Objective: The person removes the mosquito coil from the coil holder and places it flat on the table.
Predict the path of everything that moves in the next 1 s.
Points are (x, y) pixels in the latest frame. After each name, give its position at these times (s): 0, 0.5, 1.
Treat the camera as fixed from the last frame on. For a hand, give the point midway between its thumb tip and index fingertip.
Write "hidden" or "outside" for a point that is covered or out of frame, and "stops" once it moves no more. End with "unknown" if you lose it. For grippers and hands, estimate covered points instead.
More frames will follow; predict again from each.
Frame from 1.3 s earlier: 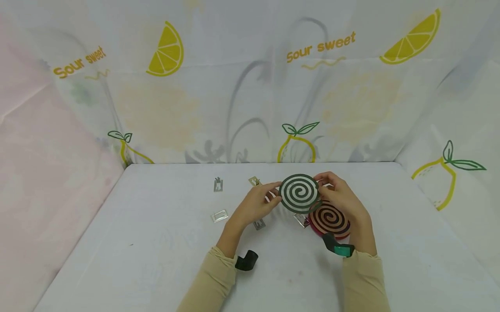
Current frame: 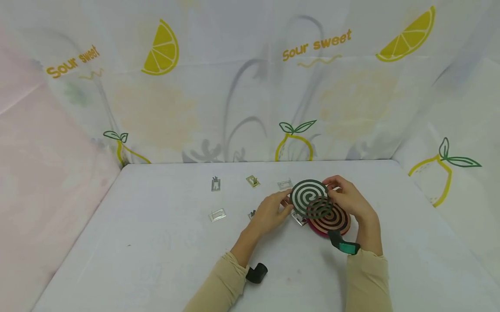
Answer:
green spiral mosquito coil: (309, 198) (316, 201) (325, 207)
left hand: (289, 198) (295, 200) (302, 206)
right hand: (322, 187) (327, 188) (334, 192)

